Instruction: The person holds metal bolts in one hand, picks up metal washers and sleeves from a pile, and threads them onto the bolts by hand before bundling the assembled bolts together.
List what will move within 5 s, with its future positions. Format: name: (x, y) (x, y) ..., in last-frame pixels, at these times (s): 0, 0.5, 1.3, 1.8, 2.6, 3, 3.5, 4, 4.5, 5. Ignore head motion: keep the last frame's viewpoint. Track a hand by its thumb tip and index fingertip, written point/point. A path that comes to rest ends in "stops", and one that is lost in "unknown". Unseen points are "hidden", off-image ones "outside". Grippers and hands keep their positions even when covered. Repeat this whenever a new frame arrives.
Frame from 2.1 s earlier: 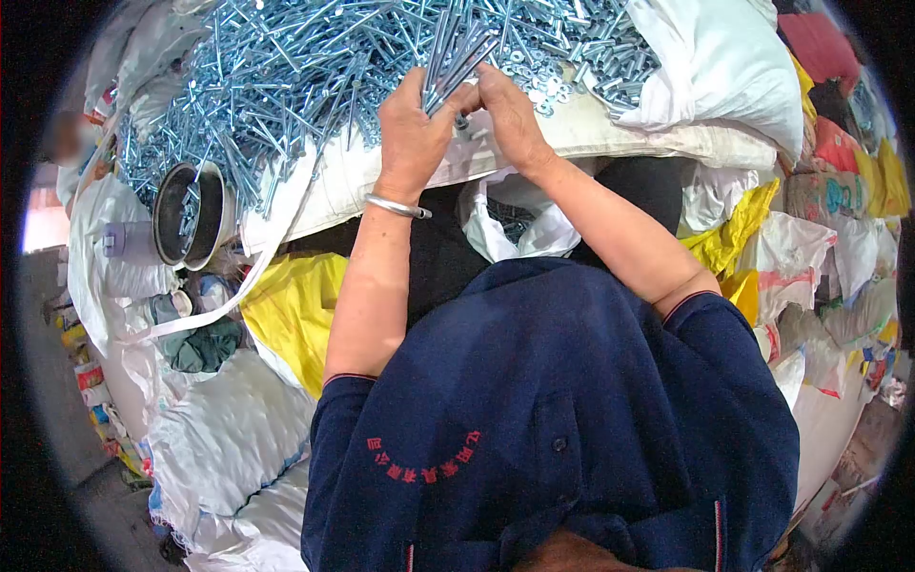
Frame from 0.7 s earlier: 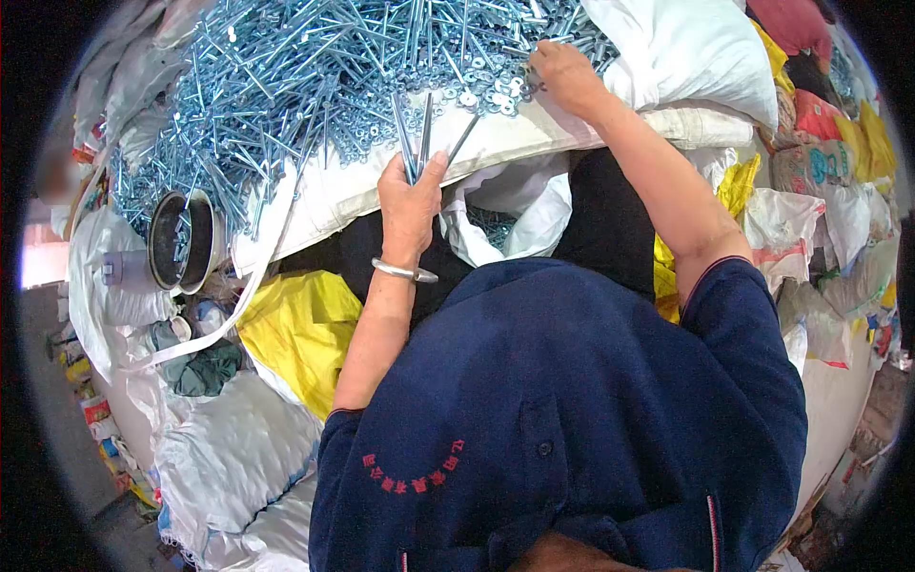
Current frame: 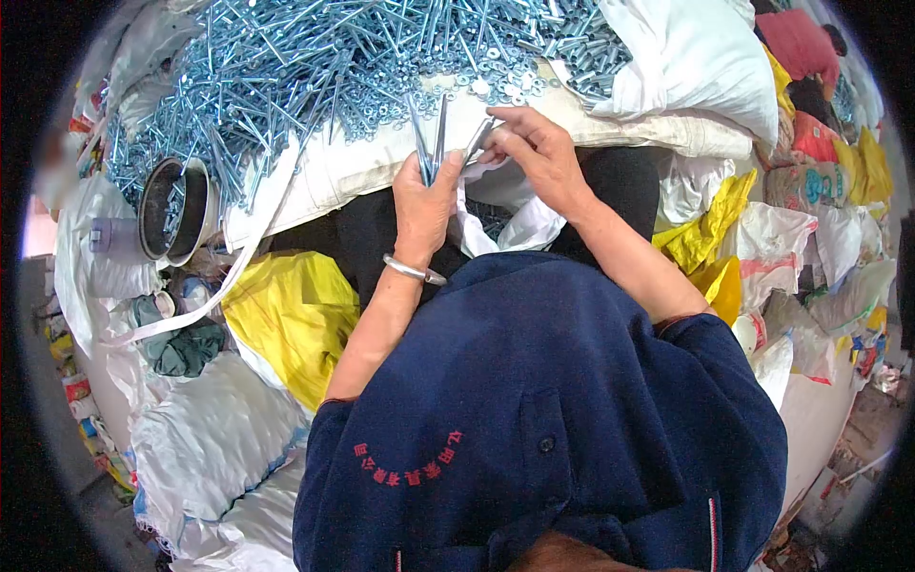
bunch of long metal bolts: (429, 143) (379, 155) (386, 155) (397, 158) (393, 158) (392, 156) (393, 158) (390, 159) (396, 158) (343, 115)
long metal bolt: (473, 146) (405, 173) (421, 169) (438, 158) (436, 155) (435, 154) (435, 154) (432, 152) (434, 163) (440, 102)
short metal sleeve: (479, 137) (401, 185) (413, 182) (432, 169) (431, 163) (430, 162) (429, 162) (428, 163) (430, 172) (440, 105)
left hand: (458, 153)/(450, 166) (386, 167)/(397, 178) (408, 171)/(406, 176) (424, 173)/(416, 176) (421, 166)/(415, 174) (419, 166)/(412, 173) (420, 166)/(413, 173) (417, 165)/(411, 173) (421, 165)/(418, 172) (375, 122)/(381, 133)
right hand: (499, 131)/(493, 116) (515, 103)/(522, 97) (456, 95)/(450, 93) (455, 140)/(456, 128) (466, 93)/(456, 86) (461, 96)/(462, 97) (478, 97)/(472, 97) (451, 126)/(440, 119) (438, 149)/(433, 145) (439, 84)/(439, 86)

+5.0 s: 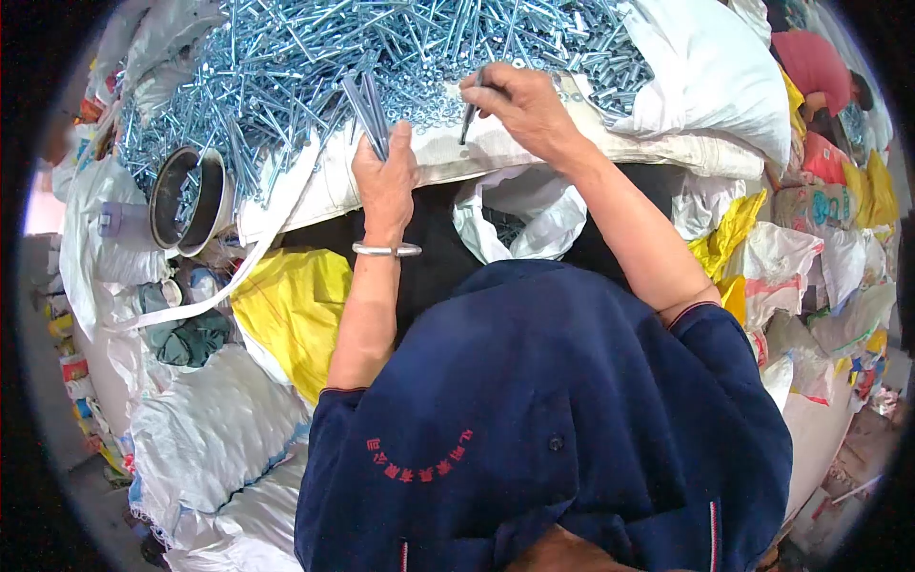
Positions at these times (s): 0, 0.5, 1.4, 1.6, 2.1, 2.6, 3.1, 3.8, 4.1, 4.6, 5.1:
bunch of long metal bolts: (370, 117) (432, 73) (442, 69) (447, 70) (442, 71) (431, 71) (450, 122) (474, 134) (474, 151) (472, 151) (454, 157)
long metal bolt: (469, 112) (462, 126) (466, 110) (469, 111) (465, 111) (464, 110) (483, 174) hidden hidden hidden hidden
long metal bolt: hidden hidden hidden hidden hidden hidden hidden hidden hidden (510, 153) (492, 155)
short metal sleeve: hidden hidden hidden hidden hidden hidden hidden hidden hidden (544, 107) (495, 151)
left hand: (403, 127)/(407, 138) (468, 98)/(460, 96) (474, 88)/(459, 85) (472, 92)/(452, 90) (468, 91)/(450, 87) (466, 90)/(444, 92) (479, 146)/(470, 152) (479, 153)/(478, 174) (487, 169)/(479, 181) (503, 174)/(491, 178) (478, 172)/(475, 178)
right hand: (469, 94)/(469, 96) (449, 132)/(463, 119) (502, 82)/(479, 69) (509, 74)/(485, 62) (497, 79)/(483, 64) (492, 90)/(486, 83) (491, 194)/(491, 204) (583, 75)/(578, 69) (573, 68)/(571, 61) (555, 107)/(544, 90) (515, 145)/(508, 127)

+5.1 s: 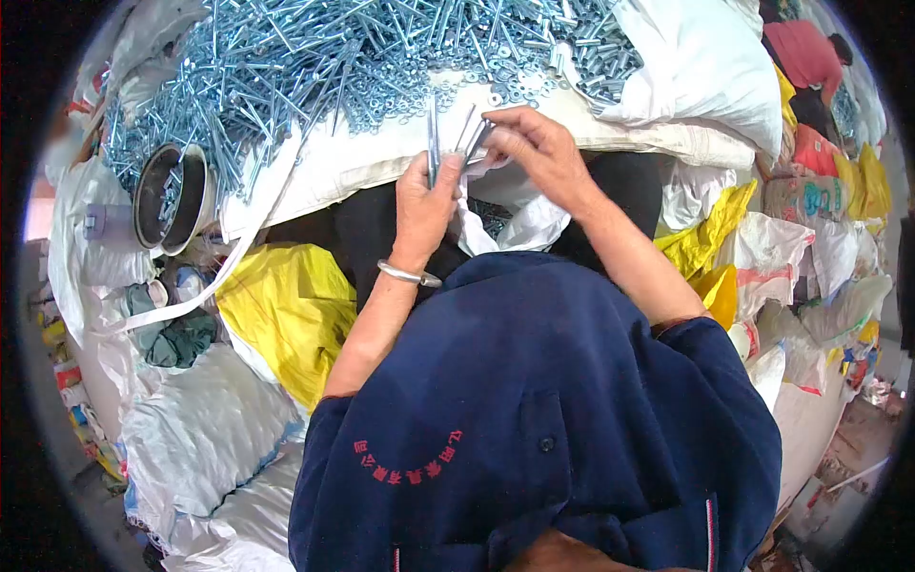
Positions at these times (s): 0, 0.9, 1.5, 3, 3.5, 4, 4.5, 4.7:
bunch of long metal bolts: (437, 146) (391, 146) (393, 146) (396, 148) (393, 149) (396, 157) (412, 160) (421, 151)
long metal bolt: (476, 143) (405, 170) (408, 167) (420, 159) (419, 154) (430, 146) (445, 159) (455, 153)
short metal sleeve: (479, 139) (402, 184) (404, 182) (415, 173) (415, 168) (430, 151) hidden hidden
left hand: (462, 160)/(458, 167) (388, 164)/(404, 180) (391, 164)/(406, 177) (408, 159)/(415, 169) (407, 159)/(414, 168) (420, 167)/(423, 169) (439, 174)/(432, 175) (446, 167)/(437, 175)
right hand: (500, 132)/(493, 114) (493, 100)/(492, 99) (481, 100)/(477, 96) (441, 115)/(424, 103) (438, 75)/(433, 71) (442, 134)/(438, 112) (462, 147)/(454, 133) (473, 127)/(474, 110)

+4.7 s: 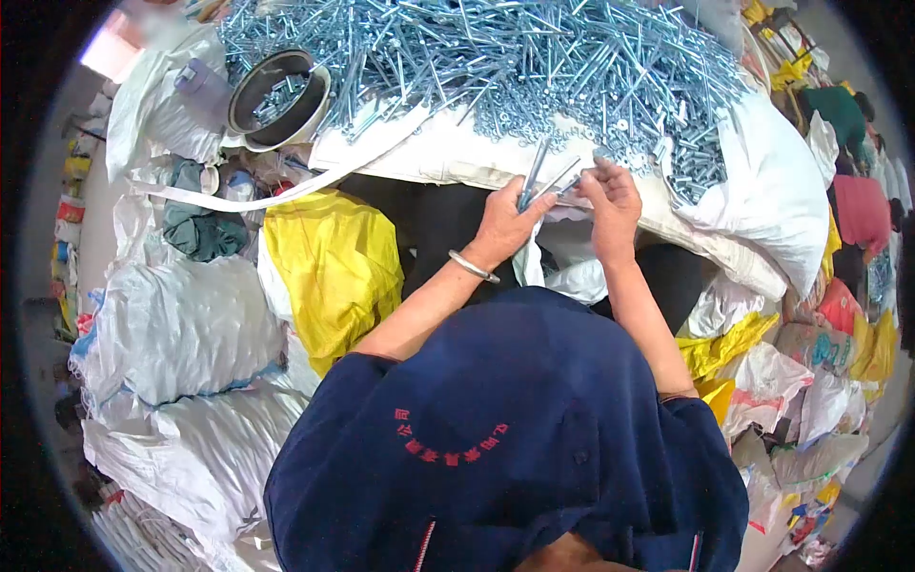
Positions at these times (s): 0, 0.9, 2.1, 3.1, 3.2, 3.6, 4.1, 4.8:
bunch of long metal bolts: (536, 176) (592, 123) (594, 120) (591, 123) (591, 126) (577, 125) (580, 162) (578, 172)
long metal bolt: (563, 190) (595, 169) (589, 160) (585, 164) (584, 167) (579, 178) (580, 229) hidden
left hand: (552, 199)/(538, 202) (598, 151)/(594, 140) (601, 144)/(590, 136) (603, 146)/(592, 139) (599, 149)/(588, 140) (603, 154)/(583, 151) (596, 193)/(580, 193) (585, 193)/(575, 202)
right hand: (588, 176)/(593, 163) (578, 159)/(582, 149) (631, 144)/(617, 123) (626, 147)/(612, 127) (630, 146)/(621, 124) (574, 187)/(581, 187) (576, 228)/(582, 231) (669, 156)/(673, 152)

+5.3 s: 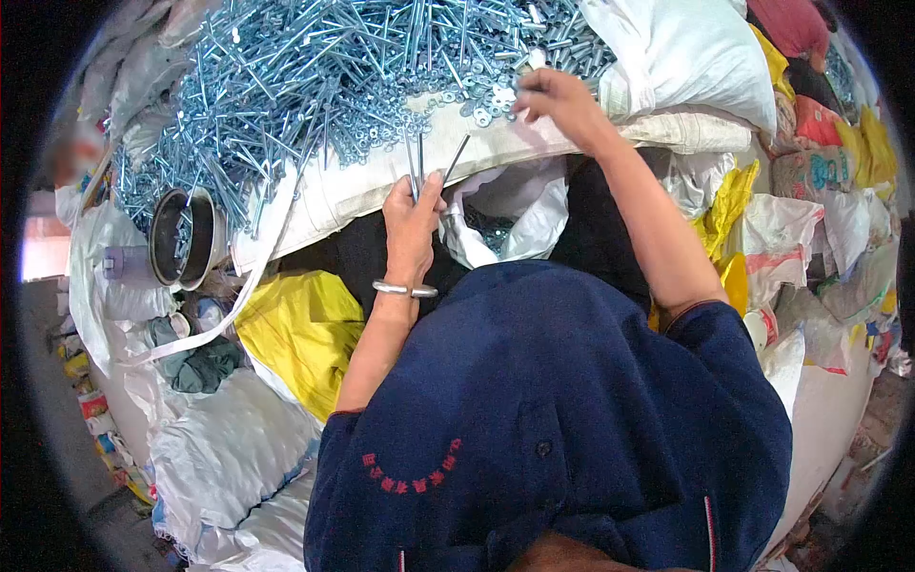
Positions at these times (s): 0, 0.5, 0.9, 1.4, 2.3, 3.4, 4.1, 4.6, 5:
bunch of long metal bolts: (416, 167) (420, 173) (424, 174) (371, 182) (382, 180) (383, 184) (379, 181) (378, 181) (384, 189)
long metal bolt: (453, 162) (465, 166) (457, 178) (395, 198) (408, 200) (415, 182) (412, 185) (413, 177) (423, 178)
short metal sleeve: (523, 94) (505, 136) (458, 175) (394, 206) (405, 208) (415, 188) (410, 193) (412, 184) (421, 185)
left hand: (436, 176)/(437, 188) (443, 180)/(439, 198) (448, 186)/(435, 201) (379, 196)/(392, 206) (390, 196)/(401, 207) (403, 192)/(403, 200) (394, 187)/(403, 197) (400, 191)/(402, 200) (412, 196)/(407, 207)
right hand: (524, 97)/(520, 92) (506, 135)/(494, 135) (463, 161)/(453, 160) (460, 138)/(447, 129) (444, 134)/(443, 128) (426, 154)/(421, 142) (426, 91)/(414, 86) (423, 106)/(420, 97) (434, 151)/(430, 144)

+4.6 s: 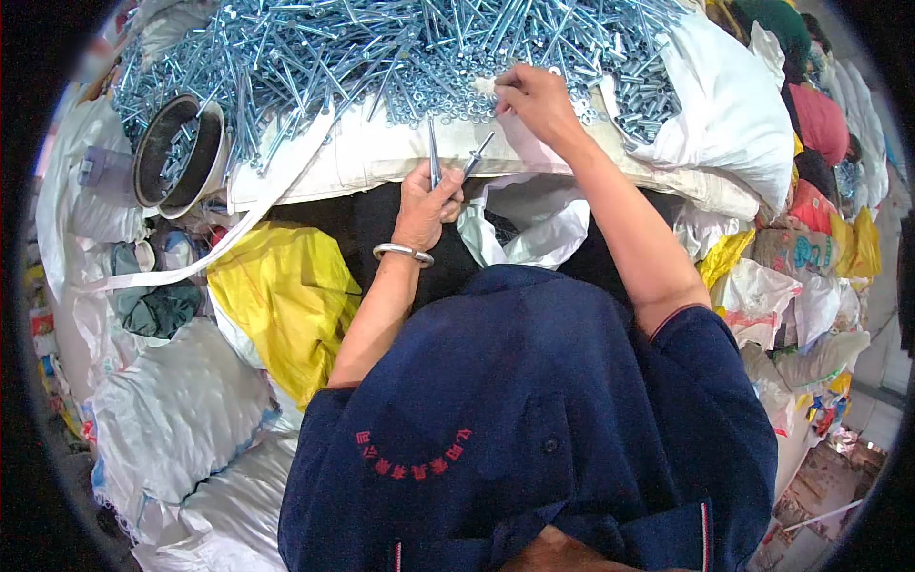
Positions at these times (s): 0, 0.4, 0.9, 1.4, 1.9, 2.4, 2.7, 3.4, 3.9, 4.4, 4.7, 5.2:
bunch of long metal bolts: (433, 152) (439, 162) (457, 163) (420, 110) (486, 69) (501, 71) (507, 73) (517, 79) (512, 82) (512, 84) (510, 94) (517, 146)
long metal bolt: (473, 159) (486, 163) (500, 178) (522, 121) (503, 117) (521, 122) (520, 125) (524, 128) (517, 125) (512, 138) hidden hidden
short metal sleeve: (469, 166) (479, 170) (498, 182) (522, 124) hidden hidden hidden hidden hidden hidden hidden hidden
left hand: (457, 169)/(452, 179) (468, 179)/(455, 188) (482, 178)/(479, 191) (440, 120)/(452, 138) (514, 92)/(500, 93) (528, 90)/(506, 93) (532, 94)/(508, 97) (538, 102)/(511, 107) (535, 100)/(512, 104) (538, 103)/(513, 113) (529, 124)/(519, 137) (513, 169)/(515, 181)
right hand: (502, 92)/(500, 81) (509, 142)/(505, 132) (523, 151)/(521, 141) (529, 110)/(520, 99) (503, 130)/(503, 118) (553, 97)/(530, 76) (550, 100)/(531, 74) (558, 102)/(536, 75) (525, 115)/(519, 97) (508, 152)/(522, 146) (576, 141)/(569, 127) (603, 86)/(606, 71)

